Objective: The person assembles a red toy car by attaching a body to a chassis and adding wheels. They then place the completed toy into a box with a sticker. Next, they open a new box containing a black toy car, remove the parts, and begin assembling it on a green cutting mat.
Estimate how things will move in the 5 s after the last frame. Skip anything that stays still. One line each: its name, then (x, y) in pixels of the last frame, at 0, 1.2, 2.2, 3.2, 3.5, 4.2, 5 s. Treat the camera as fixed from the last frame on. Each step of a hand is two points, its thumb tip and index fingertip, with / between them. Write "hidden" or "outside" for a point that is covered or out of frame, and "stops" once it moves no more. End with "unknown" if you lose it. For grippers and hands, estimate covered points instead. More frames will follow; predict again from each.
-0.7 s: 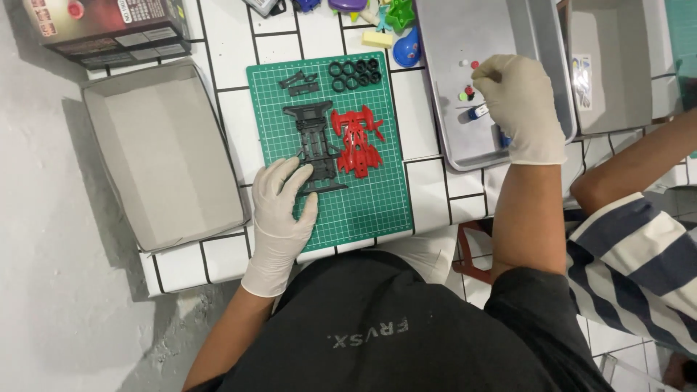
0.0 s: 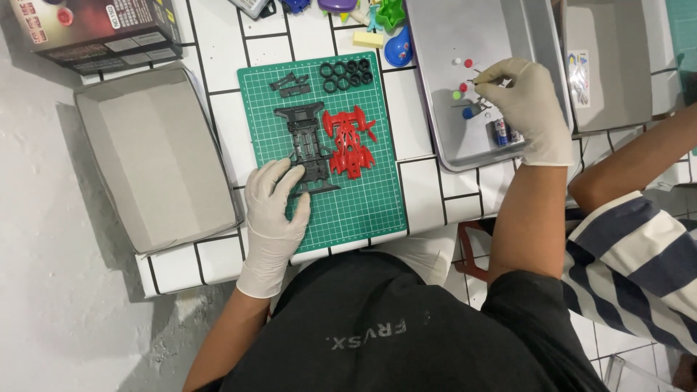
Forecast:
small black plastic part: (474, 81) (334, 60) hidden (305, 78) stops
small red roller: hidden (521, 77) (521, 77) (521, 77) (521, 77) (522, 78) (487, 81)
right hand: (480, 87)/(476, 86) (337, 58)/(336, 61) (322, 95)/(293, 56) (555, 87)/(543, 121) (551, 83)/(535, 112) (529, 77)/(530, 70) (491, 85)/(482, 77)

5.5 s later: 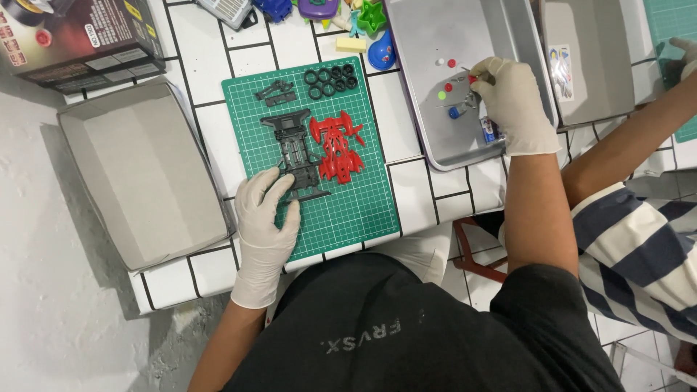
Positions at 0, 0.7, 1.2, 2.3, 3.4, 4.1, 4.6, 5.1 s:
small red roller: (474, 79) (475, 83) (476, 83) (458, 85) (461, 88) (484, 76) (457, 61) (461, 61)
small red roller: (472, 79) (472, 84) (474, 84) (456, 86) (457, 91) (480, 78) (454, 62) (458, 63)
small red roller: (448, 87) (448, 87) (448, 87) (452, 87) (455, 93) (476, 80) (451, 64) (455, 65)
right hand: (477, 85)/(473, 77) (480, 90)/(470, 83) (481, 90)/(473, 85) (458, 96)/(448, 80) (462, 98)/(452, 93) (475, 88)/(475, 81) (454, 73)/(444, 63) (460, 74)/(452, 66)

